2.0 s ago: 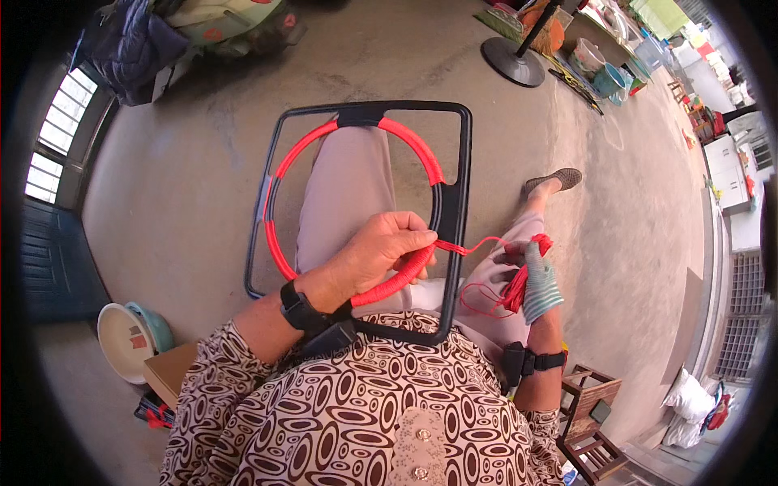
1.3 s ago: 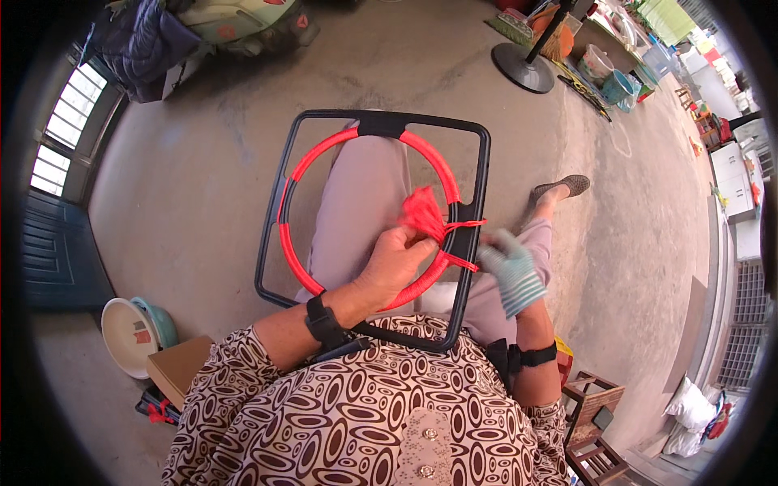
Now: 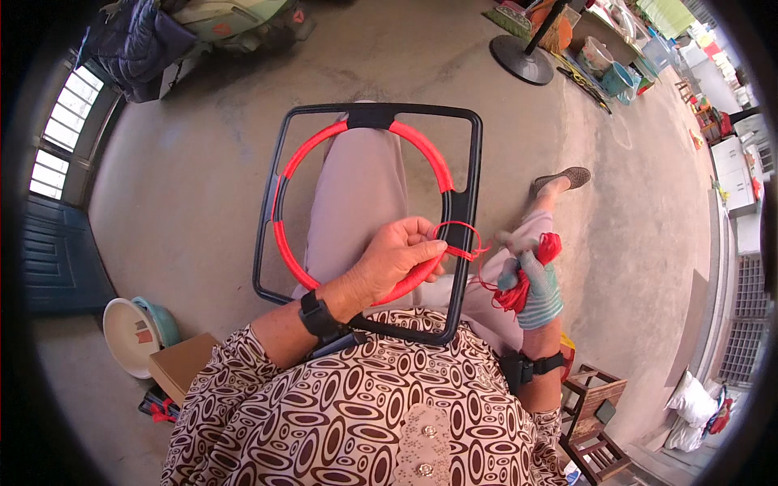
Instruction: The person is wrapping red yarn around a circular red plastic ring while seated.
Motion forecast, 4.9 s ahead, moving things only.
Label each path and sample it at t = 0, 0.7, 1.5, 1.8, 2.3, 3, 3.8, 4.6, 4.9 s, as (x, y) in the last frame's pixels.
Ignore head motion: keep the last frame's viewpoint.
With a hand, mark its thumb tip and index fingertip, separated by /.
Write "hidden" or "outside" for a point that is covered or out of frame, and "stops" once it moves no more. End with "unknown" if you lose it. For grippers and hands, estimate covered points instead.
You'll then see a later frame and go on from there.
bundle of red yarn: (529, 272) (531, 279) (498, 300) (427, 245) (480, 234) (555, 291) (508, 279) (417, 210) (529, 241)
left hand: (439, 242)/(441, 240) (439, 242)/(438, 243) (432, 233)/(440, 237) (433, 240)/(438, 236) (411, 215)/(416, 217) (440, 233)/(444, 244) (440, 240)/(441, 249) (431, 231)/(442, 230) (435, 229)/(445, 228)
right hand: (519, 254)/(510, 255) (532, 273)/(513, 281) (500, 317)/(496, 291) (463, 246)/(482, 206) (468, 242)/(482, 218) (561, 265)/(556, 255) (536, 246)/(522, 264) (473, 243)/(468, 236) (548, 251)/(543, 240)

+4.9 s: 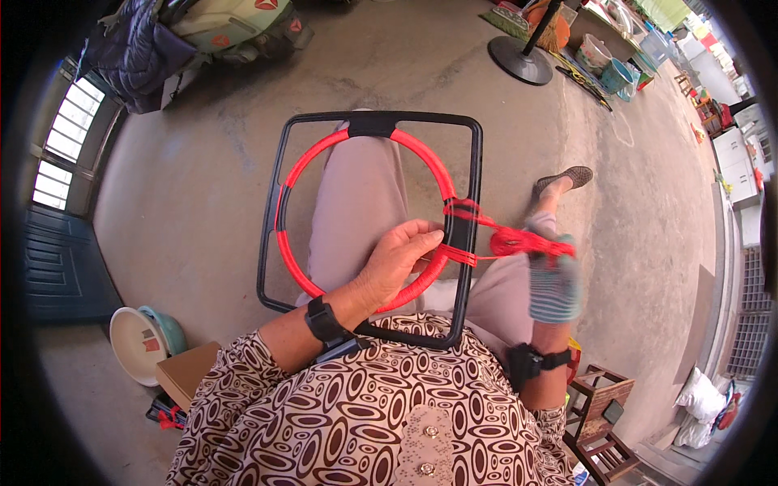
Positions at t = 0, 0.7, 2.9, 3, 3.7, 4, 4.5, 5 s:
bundle of red yarn: (530, 244) (526, 290) (431, 220) (435, 230) (543, 271) (577, 279) (506, 273) (493, 265)
left hand: (436, 235)/(445, 234) (442, 244)/(443, 239) (419, 229)/(420, 224) (420, 231)/(421, 226) (439, 236)/(440, 246) (445, 236)/(445, 252) (440, 232)/(445, 242) (443, 238)/(444, 247)
right hand: (550, 254)/(544, 242) (514, 268)/(509, 270) (460, 250)/(478, 203) (453, 256)/(463, 207) (551, 269)/(559, 263) (605, 271)/(590, 266) (487, 259)/(491, 268) (469, 273)/(482, 260)

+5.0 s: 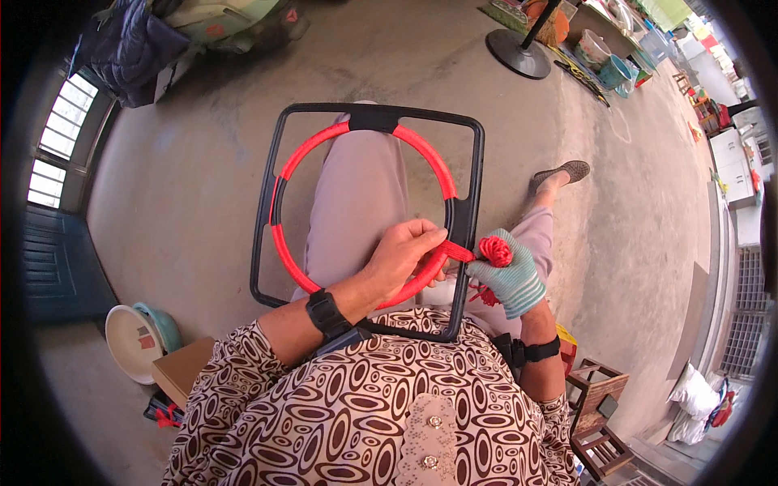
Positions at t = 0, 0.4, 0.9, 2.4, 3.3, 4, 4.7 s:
bundle of red yarn: (492, 260) (490, 264) (492, 270) (431, 200) (593, 274) (500, 281) (623, 312)
left hand: (443, 233)/(443, 242) (439, 243)/(438, 252) (440, 238)/(442, 245) (421, 220)/(431, 216) (446, 243)/(448, 240) (444, 241)/(442, 240) (452, 246)/(452, 255)
right hand: (468, 268)/(481, 255) (468, 269)/(481, 260) (476, 275)/(483, 254) (504, 237)/(512, 216) (624, 273)/(614, 249) (473, 292)/(472, 270) (640, 310)/(634, 304)

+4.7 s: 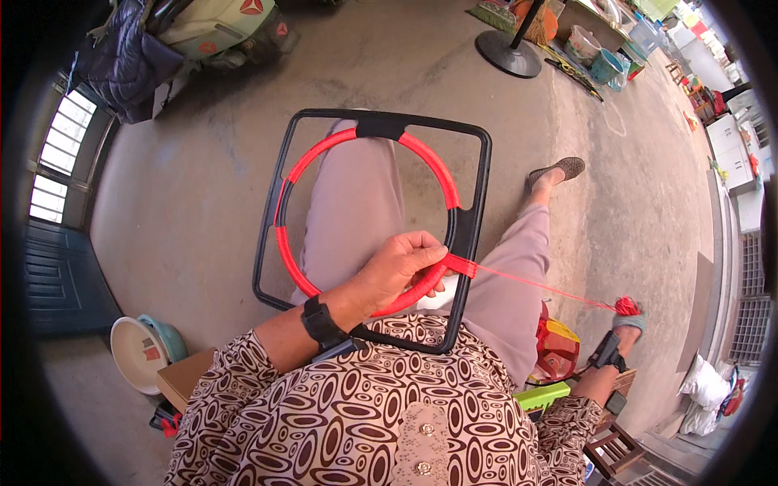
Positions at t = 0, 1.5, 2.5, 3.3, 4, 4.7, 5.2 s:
bundle of red yarn: (626, 307) (586, 273) (513, 269) (435, 207) (602, 256) (494, 268) (617, 320)
left hand: (441, 247)/(442, 256) (424, 226)/(424, 234) (432, 234)/(433, 241) (422, 225)/(428, 223) (429, 228)/(441, 225) (439, 239)/(439, 237) (435, 234)/(435, 242)
right hand: (644, 304)/(637, 298) (589, 258)/(584, 261) (542, 232)/(528, 250) (502, 225)/(502, 213) (620, 268)/(612, 244) (480, 265)/(479, 273) (636, 306)/(625, 299)

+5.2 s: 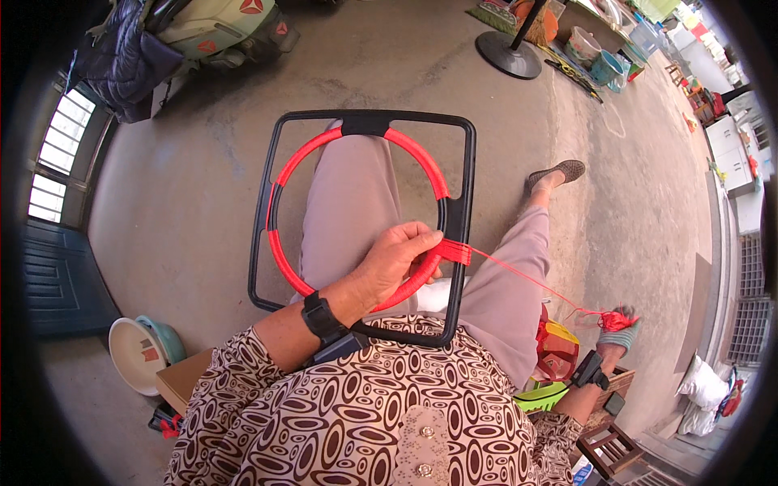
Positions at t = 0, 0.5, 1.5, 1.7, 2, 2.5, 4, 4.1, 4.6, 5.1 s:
bundle of red yarn: (616, 321) (418, 245) (598, 289) (527, 264) (506, 269) (509, 264) (587, 281) (535, 265) (555, 265) (537, 254)
left hand: (435, 235)/(435, 244) (430, 244)/(434, 237) (431, 229)/(432, 235) (432, 229)/(434, 236) (428, 223)/(433, 229) (438, 234)/(439, 244) (430, 229)/(435, 225) (430, 231)/(434, 228) (436, 234)/(440, 230) (436, 232)/(438, 233)
right hand: (635, 307)/(624, 300) (441, 255)/(445, 222) (609, 268)/(604, 276) (528, 242)/(520, 230) (504, 242)/(494, 263) (526, 226)/(513, 244) (600, 264)/(591, 259) (528, 252)/(523, 245) (558, 238)/(555, 238) (529, 232)/(530, 231)

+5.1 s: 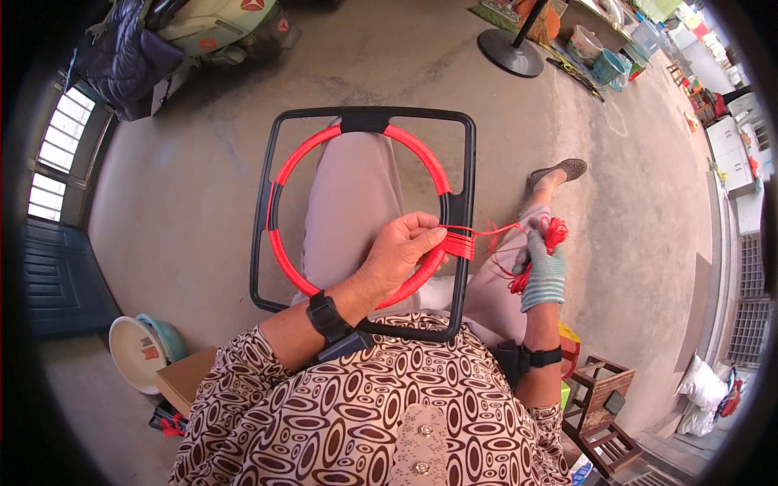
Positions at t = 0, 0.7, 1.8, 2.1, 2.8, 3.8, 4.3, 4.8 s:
bundle of red yarn: (540, 253) (501, 249) (436, 222) (526, 255) (480, 264) (515, 258) (490, 252) (488, 257)
left hand: (440, 231)/(442, 231) (446, 232)/(442, 229) (440, 238)/(434, 220) (432, 224)/(429, 224) (434, 223)/(439, 232) (440, 226)/(446, 236) (439, 233)/(443, 241) (440, 240)/(440, 251)
right hand: (532, 230)/(533, 229) (476, 249)/(478, 266) (457, 230)/(460, 206) (541, 253)/(545, 246) (481, 239)/(460, 247) (543, 222)/(526, 235) (469, 240)/(473, 250) (468, 247)/(471, 258)

